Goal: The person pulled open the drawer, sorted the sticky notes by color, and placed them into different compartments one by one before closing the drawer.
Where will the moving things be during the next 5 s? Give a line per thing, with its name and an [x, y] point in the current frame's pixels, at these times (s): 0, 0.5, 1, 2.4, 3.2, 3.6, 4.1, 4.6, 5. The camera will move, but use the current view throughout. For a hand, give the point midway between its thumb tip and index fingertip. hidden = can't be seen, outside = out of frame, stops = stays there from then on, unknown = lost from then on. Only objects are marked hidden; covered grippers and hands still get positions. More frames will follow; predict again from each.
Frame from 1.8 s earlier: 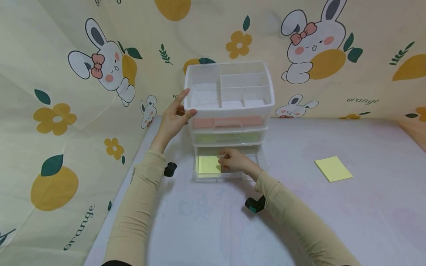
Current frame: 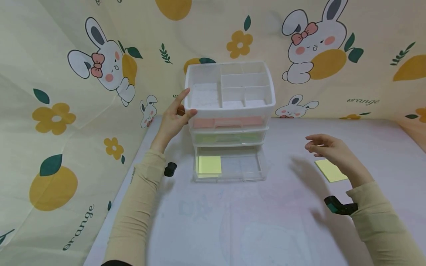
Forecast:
yellow sticky note pad: [331, 170] [331, 170] [334, 169] [333, 169] [308, 156] [283, 152] [254, 151] [239, 159] [233, 162]
right hand: [310, 143] [330, 151] [340, 159] [343, 157] [322, 147] [299, 143] [269, 144] [250, 151] [247, 155]

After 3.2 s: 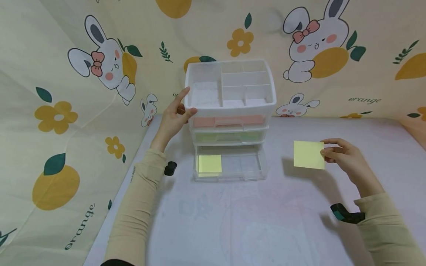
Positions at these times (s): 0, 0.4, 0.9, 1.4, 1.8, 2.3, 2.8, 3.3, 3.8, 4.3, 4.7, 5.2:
yellow sticky note pad: [309, 155] [284, 151] [255, 150] [240, 159] [234, 162] stops
right hand: [323, 146] [300, 143] [270, 144] [251, 150] [247, 154] [248, 158] [243, 157] [242, 157] [240, 172] [236, 182] [236, 178] [234, 172]

